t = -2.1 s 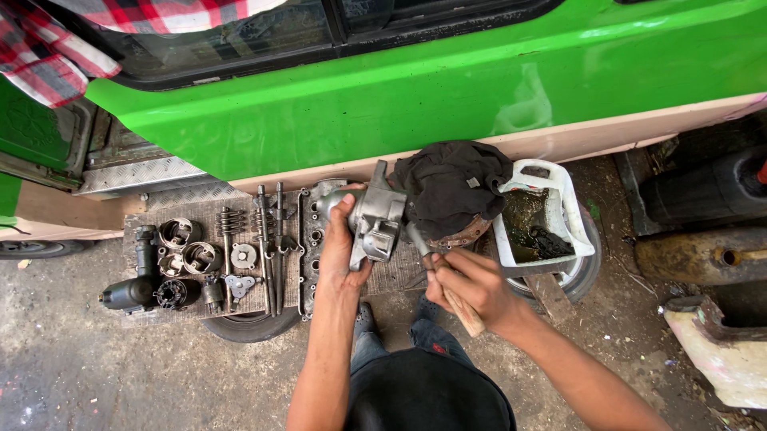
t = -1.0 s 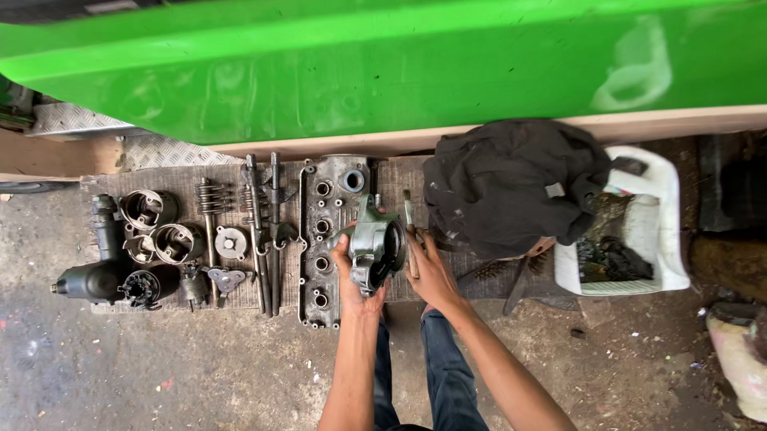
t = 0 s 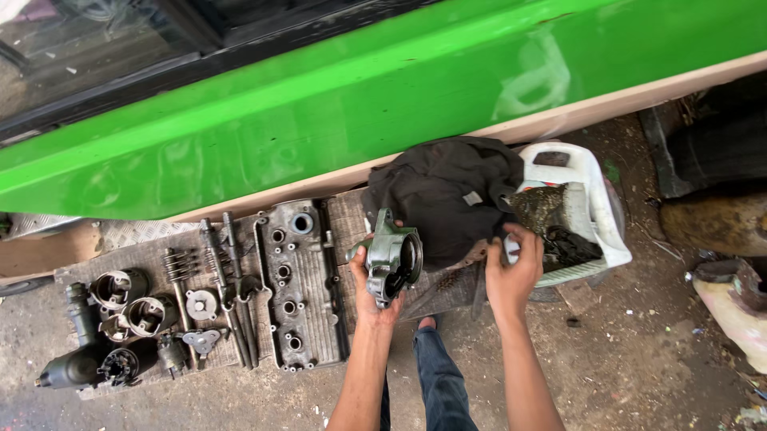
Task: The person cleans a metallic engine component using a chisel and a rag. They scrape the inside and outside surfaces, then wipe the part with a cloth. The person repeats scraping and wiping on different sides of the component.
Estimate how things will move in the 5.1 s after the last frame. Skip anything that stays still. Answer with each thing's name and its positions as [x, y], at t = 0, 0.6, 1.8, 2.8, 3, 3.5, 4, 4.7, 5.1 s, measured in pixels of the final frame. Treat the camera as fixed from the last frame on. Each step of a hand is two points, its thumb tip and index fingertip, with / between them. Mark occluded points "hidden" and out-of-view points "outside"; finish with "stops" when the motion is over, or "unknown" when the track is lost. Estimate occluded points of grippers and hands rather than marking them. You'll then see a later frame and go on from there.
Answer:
silver metal engine housing: [391, 259] [427, 259] [381, 241] [367, 222] [369, 223] [368, 233] [367, 237] [383, 250] [382, 247]
wooden-handled chisel: [361, 247] [363, 278] stops
dark cloth rag: [446, 198] [456, 199] [435, 229] [427, 236] [444, 224] [429, 230] [442, 215] [452, 219] [451, 220]
left hand: [360, 246]/[376, 233] [388, 251]/[406, 235] [347, 211]/[374, 202] [330, 195]/[355, 186] [328, 192]/[357, 181] [326, 206]/[356, 199] [327, 200]/[349, 201] [350, 215]/[372, 218] [355, 213]/[374, 213]
right hand: [496, 242]/[504, 231] [536, 227]/[521, 212] [450, 262]/[441, 256] [445, 249]/[444, 235] [422, 291]/[421, 278] [452, 246]/[460, 232] [427, 296]/[421, 298] [429, 292]/[430, 292] [438, 292]/[431, 282]

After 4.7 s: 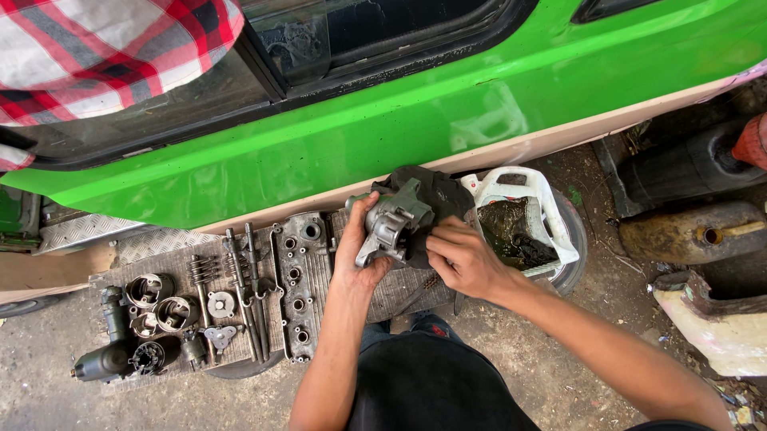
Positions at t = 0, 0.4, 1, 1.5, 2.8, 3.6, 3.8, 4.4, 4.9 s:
silver metal engine housing: [392, 221] [391, 221] [390, 218] [388, 214] [375, 206] [385, 214] stops
left hand: [370, 196]/[384, 200] [372, 196]/[384, 198] [371, 195]/[385, 194] [365, 186]/[385, 185] [349, 179]/[371, 171] [362, 190]/[378, 185] [360, 186]/[373, 181] stops
right hand: [425, 253]/[426, 253] [432, 254]/[426, 247] [425, 253]/[420, 254] [420, 247]/[410, 250] [451, 226]/[447, 228] [433, 242]/[421, 236] [428, 247]/[416, 241] [423, 254]/[414, 238] [427, 250]/[414, 233]

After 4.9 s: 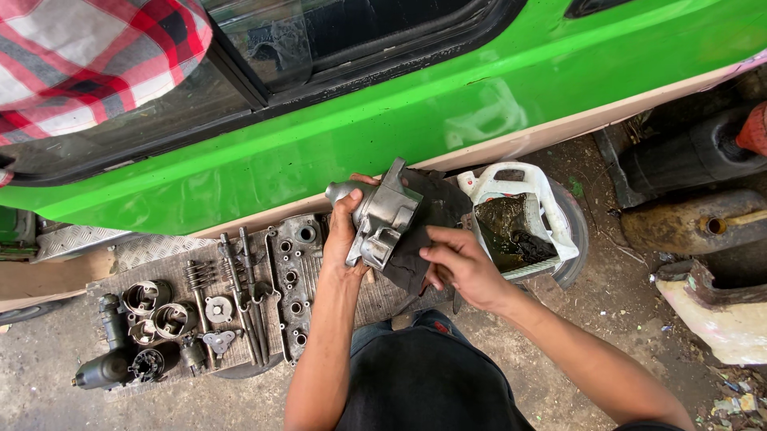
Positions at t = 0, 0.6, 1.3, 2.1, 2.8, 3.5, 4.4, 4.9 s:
dark cloth rag: [434, 215] [429, 226] [437, 204] [415, 218] [427, 200] [430, 195] stops
left hand: [358, 191]/[372, 182] [341, 191]/[360, 183] [364, 207]/[377, 198] [355, 198]/[379, 204] [336, 207]/[359, 195] [342, 209]/[360, 203] [355, 209]/[366, 203] [342, 206]/[353, 201]
right hand: [424, 254]/[410, 237] [465, 240]/[445, 227] [421, 232]/[425, 231] [422, 209]/[425, 198] [406, 221]/[406, 220] [403, 230]/[406, 231] [407, 213]/[418, 210] [400, 212]/[413, 216]

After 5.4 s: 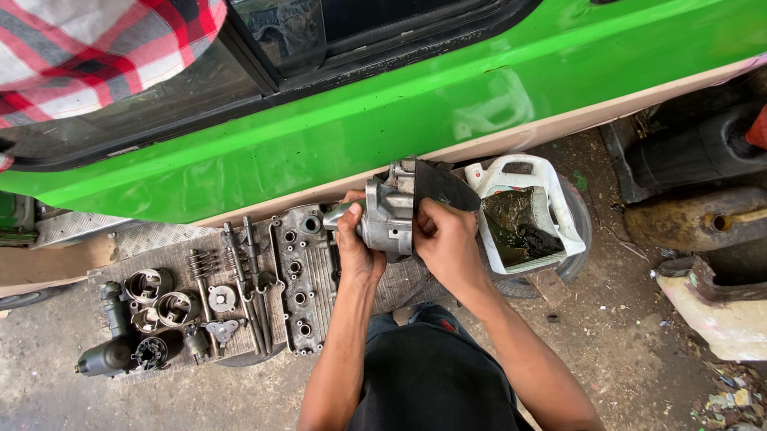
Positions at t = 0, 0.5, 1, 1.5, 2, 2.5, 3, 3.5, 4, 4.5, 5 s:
silver metal engine housing: [387, 212] [398, 214] [379, 215] [413, 213] [402, 226] [405, 221] [405, 232] [411, 232] [403, 228] [406, 229] [398, 226]
left hand: [353, 208]/[365, 199] [366, 216]/[375, 201] [336, 219]/[359, 202] [378, 204]/[400, 203] [392, 211]/[409, 208] [394, 223]/[387, 200] [392, 238]/[383, 193] [385, 253]/[397, 191] [371, 199]/[379, 192] [379, 210]/[378, 201] [369, 206]/[373, 199]
right hand: [413, 223]/[422, 225] [414, 229]/[413, 219] [419, 239]/[413, 249] [455, 220]/[454, 214] [450, 228]/[448, 213] [443, 231]/[459, 175] [437, 237]/[433, 215] [443, 231]/[439, 209] [435, 232]/[438, 205] [439, 221]/[441, 219] [432, 217]/[439, 215]

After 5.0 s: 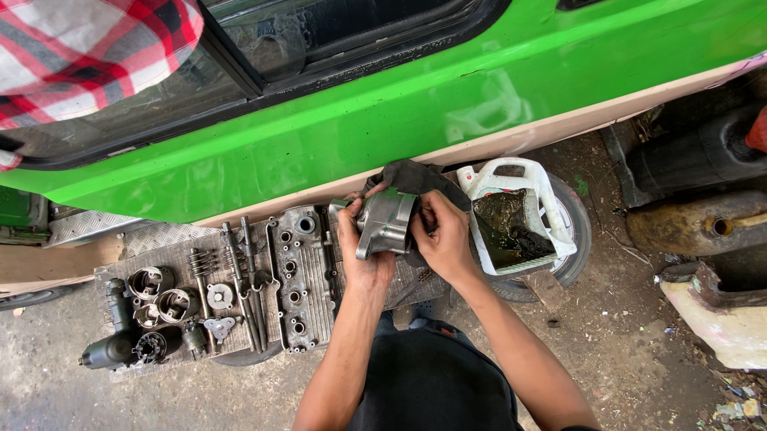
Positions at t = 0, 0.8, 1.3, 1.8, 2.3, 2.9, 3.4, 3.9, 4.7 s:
silver metal engine housing: [383, 221] [397, 217] [398, 221] [401, 221] [397, 221] [393, 219] [391, 222] [396, 221] [375, 223]
dark cloth rag: [423, 182] [423, 178] [421, 182] [422, 180] [420, 181] [428, 185] [428, 186] [427, 186] [433, 194]
left hand: [355, 201]/[360, 195] [360, 193]/[372, 187] [364, 197]/[376, 192] [367, 198]/[370, 198] [359, 197]/[373, 192] [355, 196]/[359, 194] [352, 199]/[358, 198] [355, 195]/[362, 190] [323, 204]/[346, 192]
right hand: [417, 213]/[423, 211] [429, 222]/[427, 186] [433, 205]/[434, 202] [420, 224]/[420, 197] [441, 202]/[443, 199] [423, 226]/[423, 211] [421, 225]/[416, 203] [428, 207]/[424, 196] [467, 172]/[448, 176]

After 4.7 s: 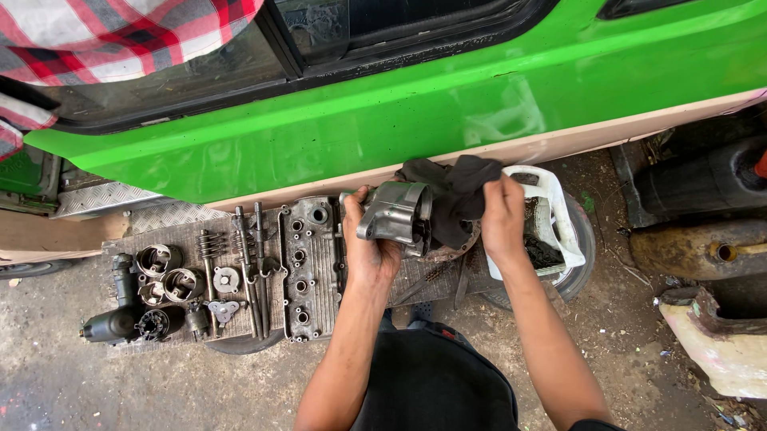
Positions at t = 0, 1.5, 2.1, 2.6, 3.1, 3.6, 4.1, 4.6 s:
silver metal engine housing: [394, 217] [402, 216] [401, 207] [406, 212] [407, 206] [412, 206] [420, 210] [389, 206]
dark cloth rag: [455, 192] [434, 185] [450, 205] [445, 197] [460, 202] [450, 205] [454, 211] [461, 191]
left hand: [345, 193]/[368, 184] [361, 193]/[378, 190] [358, 195]/[369, 180] [378, 180]/[381, 176] [372, 186]/[395, 178] [383, 177]/[386, 171] [382, 184]/[398, 178] [358, 186]/[393, 178]
right hand: [492, 172]/[471, 175] [437, 212]/[432, 204] [452, 211]/[440, 213] [447, 202]/[447, 198] [471, 189]/[461, 192] [446, 199]/[449, 189] [468, 184]/[476, 190] [519, 168]/[506, 158]

